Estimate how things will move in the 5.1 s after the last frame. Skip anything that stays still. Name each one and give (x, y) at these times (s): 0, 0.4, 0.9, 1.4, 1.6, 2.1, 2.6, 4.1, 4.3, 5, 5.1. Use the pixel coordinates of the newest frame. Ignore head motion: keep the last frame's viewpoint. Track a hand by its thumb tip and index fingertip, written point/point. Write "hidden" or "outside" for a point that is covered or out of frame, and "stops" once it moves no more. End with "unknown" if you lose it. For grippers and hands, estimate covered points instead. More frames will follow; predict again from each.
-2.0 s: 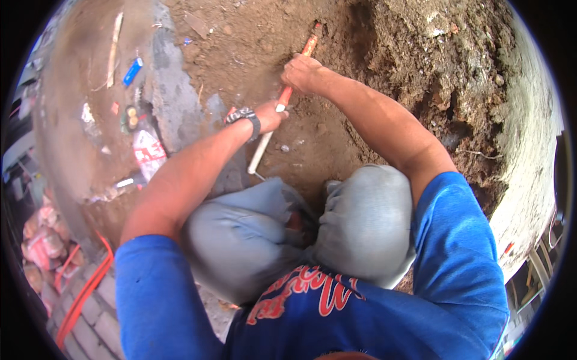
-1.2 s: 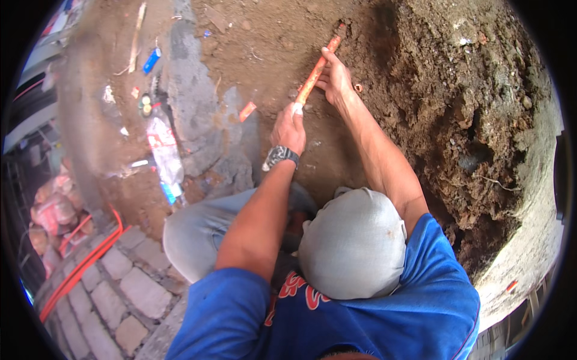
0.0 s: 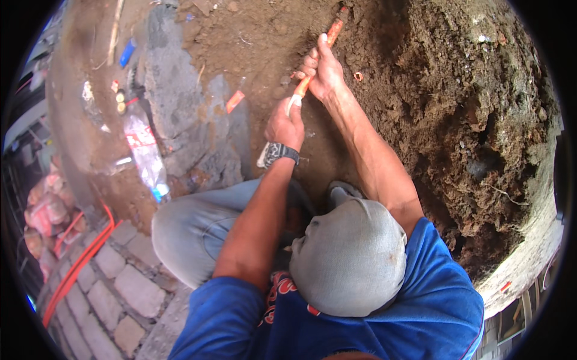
short white pipe: (279, 130) (285, 129) (286, 129) (288, 129) (285, 129) (290, 129) (292, 131) (293, 131) (292, 135) (278, 128) (277, 128)
left hand: (297, 102)/(291, 100) (296, 102)/(297, 106) (296, 101)/(303, 108) (300, 102)/(297, 105) (302, 110)/(294, 115) (308, 118)/(300, 123) (311, 113)/(300, 123) (297, 108)/(304, 122) (297, 106)/(305, 123) (293, 88)/(298, 88) (294, 89)/(296, 88)
right hand: (325, 35)/(316, 55) (328, 38)/(317, 57) (327, 39)/(317, 58) (326, 37)/(317, 56) (325, 37)/(316, 57) (331, 39)/(321, 60) (329, 39)/(318, 59) (337, 43)/(321, 61) (337, 44)/(321, 62) (334, 50)/(305, 61) (333, 59)/(307, 69)

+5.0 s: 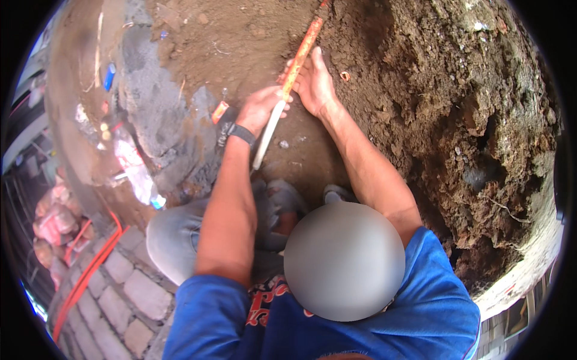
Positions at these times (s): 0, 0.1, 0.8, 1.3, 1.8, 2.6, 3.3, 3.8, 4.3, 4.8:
left hand: (280, 92)/(287, 90) (282, 92)/(285, 91) (287, 94)/(284, 94) (307, 46)/(309, 65) (300, 43)/(304, 62) (287, 50)/(297, 77) (282, 69)/(282, 84) (286, 92)/(280, 92) (283, 101)/(281, 96) (281, 122)/(274, 113)
right hand: (320, 48)/(291, 63) (321, 58)/(294, 70) (305, 125)/(331, 126) (283, 116)/(287, 116) (281, 106)/(266, 115) (274, 111)/(253, 125) (281, 111)/(272, 119) (281, 83)/(282, 72) (295, 100)/(294, 82) (292, 100)/(292, 80)

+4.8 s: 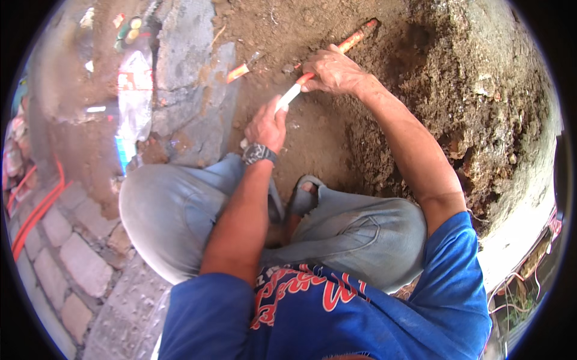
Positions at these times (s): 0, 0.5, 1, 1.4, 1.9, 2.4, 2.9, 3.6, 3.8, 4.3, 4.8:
short white pipe: (270, 115) (266, 113) (269, 113) (269, 113) (268, 113) (273, 113) (276, 115) (280, 115) (282, 116) (276, 119) (281, 122)
left hand: (284, 105)/(278, 95) (285, 100)/(279, 94) (286, 103)/(279, 96) (287, 101)/(278, 96) (288, 101)/(279, 95) (291, 101)/(282, 97) (292, 100)/(283, 100) (294, 99)/(293, 109) (295, 102)/(298, 116) (290, 112)/(283, 99) (292, 110)/(287, 111)
right hand: (304, 89)/(308, 72) (301, 90)/(311, 78) (306, 91)/(314, 81) (306, 89)/(315, 81) (307, 89)/(318, 84) (318, 80)/(315, 77) (320, 90)/(316, 78) (314, 98)/(317, 82) (317, 99)/(320, 85) (314, 95)/(317, 83) (310, 98)/(322, 89)

